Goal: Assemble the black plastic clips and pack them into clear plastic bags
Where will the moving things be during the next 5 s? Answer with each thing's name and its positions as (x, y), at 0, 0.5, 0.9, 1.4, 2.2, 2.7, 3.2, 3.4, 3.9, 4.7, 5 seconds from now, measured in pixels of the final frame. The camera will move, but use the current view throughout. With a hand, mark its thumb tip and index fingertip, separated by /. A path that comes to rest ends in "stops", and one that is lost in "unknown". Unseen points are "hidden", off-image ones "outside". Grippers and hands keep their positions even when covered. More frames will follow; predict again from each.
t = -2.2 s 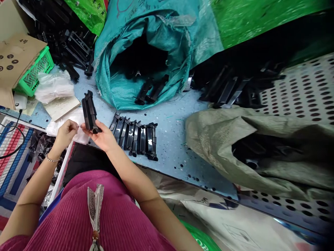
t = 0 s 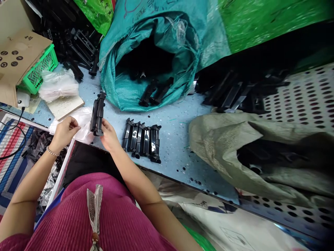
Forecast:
black plastic clip set: (98, 115) (95, 120) (95, 120) (91, 132) hidden hidden hidden hidden hidden hidden hidden
black plastic clip set: (130, 136) (130, 136) (130, 136) (130, 136) (120, 136) (109, 116) (97, 117) (101, 118) (97, 118) (92, 131) (70, 145)
clear plastic bag: hidden hidden hidden hidden (76, 123) (83, 123) (83, 125) (83, 124) (82, 125) (87, 125) (68, 144)
left hand: (80, 127)/(77, 126) (78, 128)/(80, 127) (76, 120)/(82, 119) (87, 149)/(99, 135) (77, 146)/(76, 149) (86, 127)/(80, 125) (81, 125)/(76, 123) (79, 127)/(75, 125) (78, 129)/(82, 131) (84, 139)/(96, 127) (72, 168)/(78, 160)
right hand: (95, 121)/(96, 119) (95, 126)/(95, 125) (95, 127)/(95, 125) (92, 139)/(91, 139) (124, 141)/(123, 138) (108, 124)/(104, 125) (97, 122)/(96, 124) (99, 122)/(97, 124) (98, 122)/(95, 124) (92, 135)/(88, 141) (99, 151)/(92, 148)

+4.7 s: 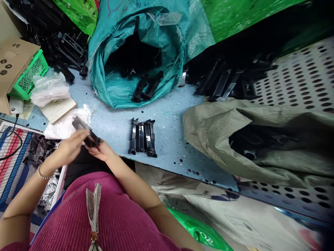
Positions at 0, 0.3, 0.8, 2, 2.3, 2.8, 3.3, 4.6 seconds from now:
black plastic clip set: (86, 132) (66, 149) hidden hidden hidden hidden hidden hidden
black plastic clip set: (136, 137) (136, 137) (129, 137) (88, 118) (87, 120) (85, 137) (89, 132) hidden
black plastic clip set: (149, 138) (149, 138) (149, 138) (149, 138) (149, 138) (149, 138) (149, 138) (109, 116)
clear plastic bag: (82, 127) (65, 147) hidden hidden hidden hidden hidden hidden
clear plastic bag: hidden hidden (72, 125) (77, 127) (75, 125) (79, 130) (87, 128) hidden
left hand: (78, 141)/(89, 128) (70, 171)/(75, 163) (70, 154)/(68, 157) (72, 128)/(77, 126) (64, 122)/(71, 123) (80, 149)/(92, 132) (88, 162)/(98, 149) (79, 128)/(76, 130)
right hand: (86, 136)/(83, 142) (93, 151)/(87, 149) (131, 142)/(133, 130) (88, 123)/(87, 122) (88, 124)/(87, 122) (87, 138)/(86, 137) (88, 143)/(89, 140) (109, 124)/(104, 127)

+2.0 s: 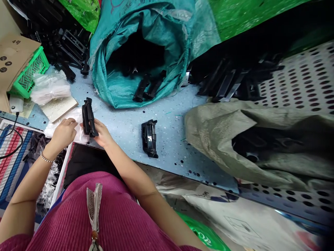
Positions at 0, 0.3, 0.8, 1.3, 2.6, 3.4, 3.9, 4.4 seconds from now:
black plastic clip set: (89, 118) (88, 119) (84, 136) (88, 130) hidden hidden hidden hidden
black plastic clip set: (149, 138) (149, 138) (149, 138) (149, 138) (111, 116) (88, 136) hidden hidden
black plastic clip set: (142, 89) (142, 89) (142, 89) (142, 89) (142, 89) (142, 89) (142, 89) (129, 91)
clear plastic bag: (77, 126) (75, 124) (79, 129) (88, 127) hidden hidden hidden hidden
left hand: (72, 127)/(77, 125) (64, 121)/(71, 122) (80, 148)/(92, 131) (88, 162)/(98, 149) (79, 127)/(76, 129) (72, 136)/(80, 120) (61, 181)/(60, 182) unknown
right hand: (88, 122)/(87, 122) (89, 123)/(88, 121) (87, 137)/(86, 137) (88, 143)/(90, 139) (110, 124)/(105, 127) (87, 140)/(85, 144) (112, 124)/(108, 119) (126, 107)/(128, 99)

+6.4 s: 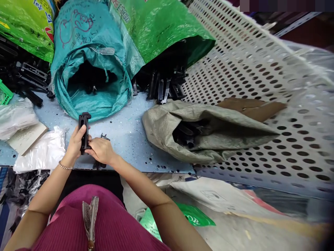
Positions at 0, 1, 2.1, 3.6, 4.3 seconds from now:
black plastic clip set: (83, 132) (108, 147) stops
black plastic clip set: hidden (81, 125) (92, 153) stops
left hand: (83, 125)/(83, 127) (82, 121)/(82, 115) (82, 133)/(82, 132) (84, 142)/(78, 134) (88, 128)/(90, 123)
right hand: (84, 150)/(90, 150) (92, 129)/(92, 130) unknown

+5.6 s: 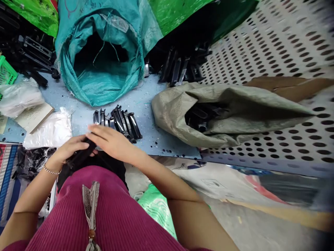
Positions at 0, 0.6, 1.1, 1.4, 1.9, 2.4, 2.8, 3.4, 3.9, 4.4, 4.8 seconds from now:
black plastic clip set: (100, 130) (100, 130) (100, 130) (100, 130) (100, 130) (100, 130) (100, 130) (100, 130) (100, 130) (105, 132) (77, 129)
black plastic clip set: (99, 119) (99, 119) (99, 119) (99, 119) (99, 119) (84, 120) (77, 122) (64, 143) (44, 160) hidden hidden
black plastic clip set: (82, 153) (77, 117) (65, 118) (66, 137) (49, 153) hidden hidden hidden hidden hidden hidden
clear plastic bag: (51, 130) (54, 133) (54, 134) (56, 132) (45, 152) hidden hidden hidden hidden hidden hidden
clear plastic bag: hidden hidden hidden hidden hidden (50, 133) (55, 133) (58, 135) (43, 158) hidden hidden
left hand: (86, 139)/(93, 138) (56, 138)/(55, 141) (50, 135)/(56, 131) (47, 131)/(50, 122) (55, 178)/(62, 166) (53, 172)/(46, 181) (63, 135)/(60, 138) (48, 137)/(50, 122) (55, 182)/(63, 170) (52, 174)/(51, 174) (63, 135)/(60, 138)
right hand: (100, 139)/(89, 133) (79, 127)/(77, 129) (67, 128)/(67, 130) (71, 144)/(71, 154) (72, 156)/(66, 155) (94, 121)/(91, 117) (82, 129)/(81, 131) (70, 147)/(72, 153) (66, 168)/(61, 166) (110, 138)/(113, 127) (83, 134)/(82, 130)

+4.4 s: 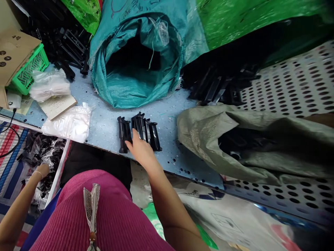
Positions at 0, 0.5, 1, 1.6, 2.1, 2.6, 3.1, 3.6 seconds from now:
black plastic clip set: (141, 128) (141, 128) (141, 128) (141, 128) (141, 128) (116, 131) (104, 115) (90, 119)
black plastic clip set: (125, 134) (103, 123) (87, 122) (85, 134) (60, 149) hidden hidden hidden
clear plastic bag: (69, 123) (74, 123) (74, 126) (73, 125) (57, 148) hidden hidden hidden
left hand: (60, 163)/(58, 162) (81, 127)/(77, 129) (67, 124)/(75, 118) (64, 126)/(70, 112) (65, 170)/(71, 164) (64, 156)/(60, 160) (79, 124)/(76, 126) (67, 123)/(72, 114)
right hand: (127, 142)/(132, 130) (103, 130)/(101, 126) (87, 131)/(84, 131) (87, 138)/(82, 139) (99, 146)/(91, 140) (127, 126)/(120, 124) (105, 125)/(101, 127) (89, 132)/(86, 135)

